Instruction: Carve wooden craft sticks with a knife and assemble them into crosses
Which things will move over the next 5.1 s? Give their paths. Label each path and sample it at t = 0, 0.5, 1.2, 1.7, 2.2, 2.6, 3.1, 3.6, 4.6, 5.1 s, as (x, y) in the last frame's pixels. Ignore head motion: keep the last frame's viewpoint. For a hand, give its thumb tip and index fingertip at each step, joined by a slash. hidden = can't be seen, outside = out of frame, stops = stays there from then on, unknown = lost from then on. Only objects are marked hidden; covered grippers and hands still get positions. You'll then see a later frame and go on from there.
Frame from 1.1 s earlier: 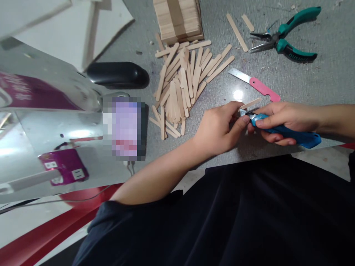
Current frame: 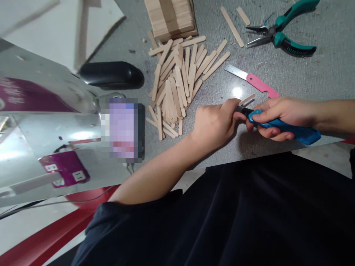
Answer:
blue utility knife: (281, 124) (276, 128) (276, 128) (277, 127) (276, 130) (276, 132) (276, 125) (277, 123) (276, 138) (274, 133)
wooden craft stick: (243, 102) (242, 101) (242, 99) (239, 106) (240, 103) (240, 103) (241, 100) (241, 100) (230, 86) hidden
left hand: (244, 113)/(236, 107) (241, 112)/(237, 105) (238, 109)/(226, 117) (242, 121)/(230, 126) (242, 117)/(227, 125) (245, 114)/(229, 125) (228, 99)/(202, 78) (196, 83)/(139, 36) (217, 96)/(221, 101) (149, 73)/(163, 92)
right hand: (244, 121)/(248, 127) (240, 120)/(248, 127) (241, 119)/(249, 125) (238, 128)/(250, 131) (238, 124)/(250, 132) (238, 123)/(251, 133) (241, 116)/(251, 124) (248, 117)/(255, 126) (246, 140)/(256, 144) (247, 135)/(255, 138)

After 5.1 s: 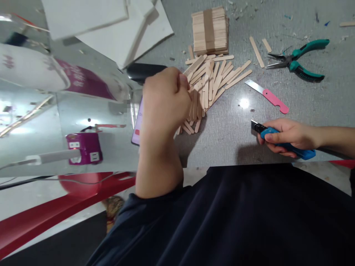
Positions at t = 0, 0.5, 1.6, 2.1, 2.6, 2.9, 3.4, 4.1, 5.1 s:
blue utility knife: (282, 142) (283, 141) (283, 141) (282, 140) (282, 140) (281, 141) (283, 141) (287, 125) (289, 128)
wooden craft stick: hidden hidden (116, 127) (112, 125) (120, 125) (135, 123) (114, 119) (254, 90) (253, 112)
smartphone with lit screen: (138, 126) (138, 126) (166, 111) (171, 110) (170, 111) (169, 111) (157, 109) stops
right hand: (259, 140)/(264, 145) (258, 138)/(264, 143) (261, 134)/(266, 141) (262, 133)/(266, 140) (261, 133)/(265, 140) (261, 134)/(264, 141) (260, 134)/(263, 141) (263, 106)/(265, 121) (254, 120)/(263, 135)

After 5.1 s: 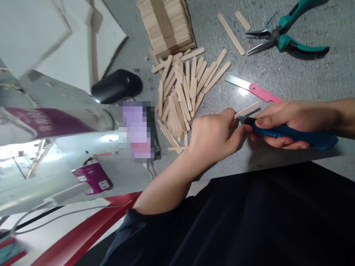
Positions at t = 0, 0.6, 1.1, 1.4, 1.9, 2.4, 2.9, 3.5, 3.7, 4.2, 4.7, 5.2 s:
blue utility knife: (288, 132) (291, 131) (289, 133) (287, 136) (287, 139) (285, 141) (285, 143) (284, 143) (284, 144) (282, 143) (284, 142) (283, 137)
left hand: (247, 124)/(229, 131) (251, 127)/(230, 134) (249, 126)/(222, 136) (247, 125)/(222, 136) (249, 123)/(225, 138) (249, 124)/(227, 138) (248, 123)/(228, 138) (250, 121)/(229, 137) (249, 120)/(230, 137) (250, 121)/(228, 137) (249, 120)/(228, 134) (233, 112)/(227, 123)
right hand: (244, 128)/(258, 143) (247, 127)/(255, 139) (247, 126)/(254, 143) (245, 127)/(255, 143) (244, 127)/(253, 143) (240, 123)/(252, 143) (240, 125)/(253, 141) (241, 126)/(252, 140) (240, 126)/(252, 139) (245, 123)/(251, 138) (239, 118)/(251, 135) (240, 125)/(250, 137)

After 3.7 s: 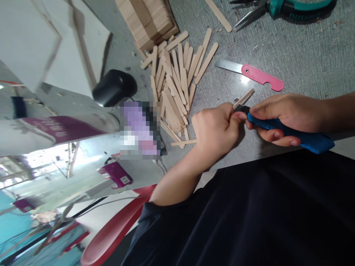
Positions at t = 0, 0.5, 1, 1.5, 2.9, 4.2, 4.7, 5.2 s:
blue utility knife: (285, 129) (283, 128) (284, 126) (282, 121) (272, 112) (280, 62) (258, 72) outside
wooden craft stick: (242, 100) (242, 98) (241, 95) (239, 94) (212, 65) (237, 79) (210, 66) (197, 58)
left hand: (247, 107)/(229, 127) (246, 108)/(226, 127) (245, 106)/(226, 124) (228, 99)/(224, 113) (210, 77)/(222, 107) (249, 98)/(252, 112) (226, 82)/(236, 100) (214, 75)/(226, 93)
right hand: (235, 113)/(249, 126) (242, 110)/(249, 125) (233, 105)/(248, 123) (234, 112)/(247, 124) (247, 105)/(253, 108) (270, 59)/(253, 66) (260, 106)/(231, 47) (274, 54)/(250, 11)

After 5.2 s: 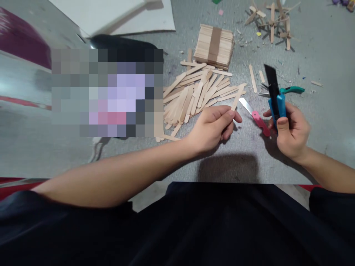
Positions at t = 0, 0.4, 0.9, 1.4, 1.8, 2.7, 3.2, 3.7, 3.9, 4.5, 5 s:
blue utility knife: (277, 101) (255, 121) (256, 118) (255, 119) (262, 111) (261, 114) (256, 126) (256, 128) (256, 128) (253, 123) (257, 127)
wooden craft stick: (237, 99) (241, 101) (241, 98) (245, 103) (233, 106) (235, 101) (238, 101) (239, 102) (239, 102) (233, 99) (227, 94)
left hand: (242, 112)/(238, 124) (237, 119)/(237, 126) (239, 118)/(237, 126) (237, 121)/(238, 129) (236, 118)/(235, 125) (237, 116)/(235, 123) (237, 116)/(235, 123) (238, 117)/(236, 123) (238, 118)/(236, 123) (236, 113)/(232, 119) (236, 108)/(227, 122)
right hand: (275, 121)/(270, 101) (259, 131)/(254, 116) (261, 128)/(255, 113) (261, 129)/(254, 114) (267, 120)/(261, 105) (259, 132)/(256, 117) (256, 138)/(250, 125) (256, 143)/(249, 125) (253, 145)/(249, 118) (253, 144)/(256, 107) (262, 139)/(248, 120)

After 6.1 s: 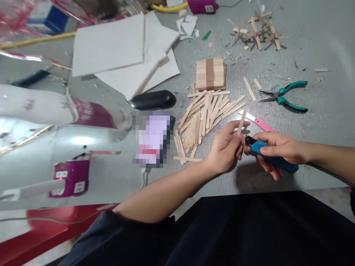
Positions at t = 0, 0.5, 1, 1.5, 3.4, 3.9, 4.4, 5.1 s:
blue utility knife: (271, 154) (275, 152) (282, 149) (282, 148) (282, 154) (282, 160) (282, 163) (279, 152)
wooden craft stick: (241, 124) (246, 129) (255, 128) (250, 127) hidden (252, 130) (254, 131) (251, 126)
left hand: (244, 130)/(248, 127) (251, 142)/(246, 135) (266, 149)/(265, 129) (260, 142)/(257, 129) unknown
right hand: (256, 151)/(252, 151) (258, 149)/(251, 148) (261, 147)/(259, 150) (258, 145)/(264, 157) (254, 149)/(258, 156) (252, 151)/(256, 159) (248, 152)/(257, 160) (254, 149)/(264, 158)

